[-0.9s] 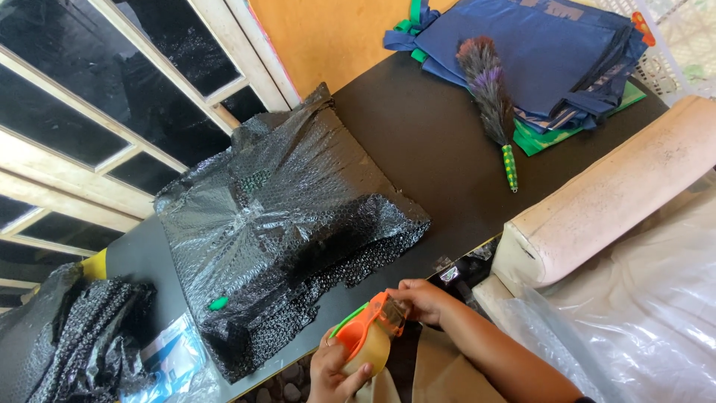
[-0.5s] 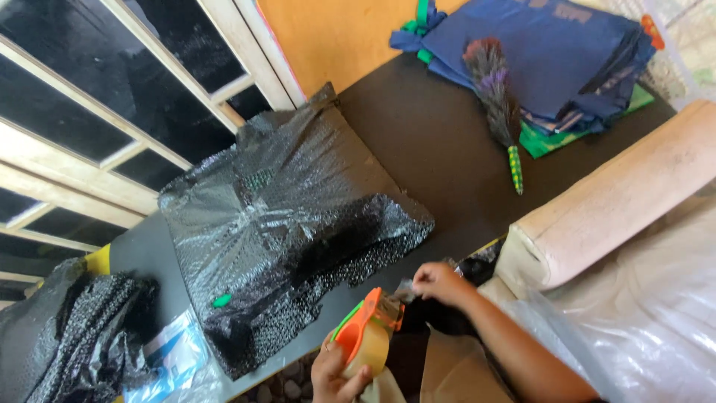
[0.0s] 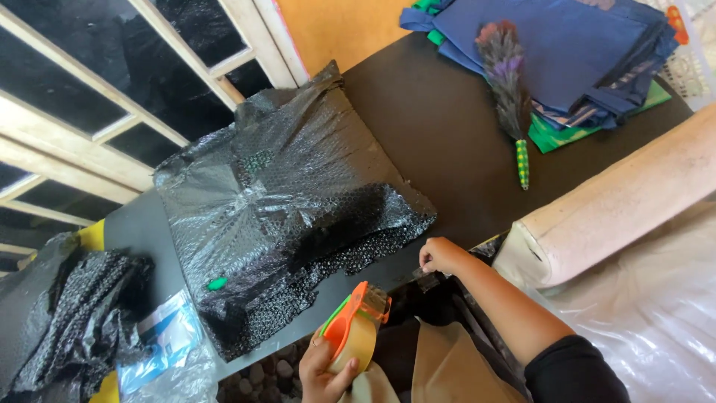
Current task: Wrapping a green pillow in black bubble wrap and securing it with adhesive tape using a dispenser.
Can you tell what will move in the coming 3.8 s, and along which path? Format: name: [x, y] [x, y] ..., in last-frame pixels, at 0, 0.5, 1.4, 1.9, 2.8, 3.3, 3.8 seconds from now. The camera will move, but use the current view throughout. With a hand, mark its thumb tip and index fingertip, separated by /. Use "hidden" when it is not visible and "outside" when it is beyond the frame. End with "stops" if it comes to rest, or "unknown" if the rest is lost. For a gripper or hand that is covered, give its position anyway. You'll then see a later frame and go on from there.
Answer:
orange and green tape dispenser with tape roll: [352, 329] [341, 330] [272, 354] [286, 335] [319, 322] [316, 333] [297, 355]
piece of clear adhesive tape: hidden hidden hidden hidden [354, 264] [359, 296] [383, 293]
left hand: [355, 355]/[336, 366] [342, 356]/[317, 343] [278, 379]/[265, 380] [294, 358]/[276, 366] [311, 349]/[312, 345] [315, 363]/[294, 370] [289, 382]/[291, 377]
right hand: [425, 270]/[424, 270] [431, 267]/[437, 255] [290, 311]/[290, 307] [289, 318]/[298, 314] [360, 250]/[370, 250] [350, 290]/[359, 285] [390, 285]/[390, 282]

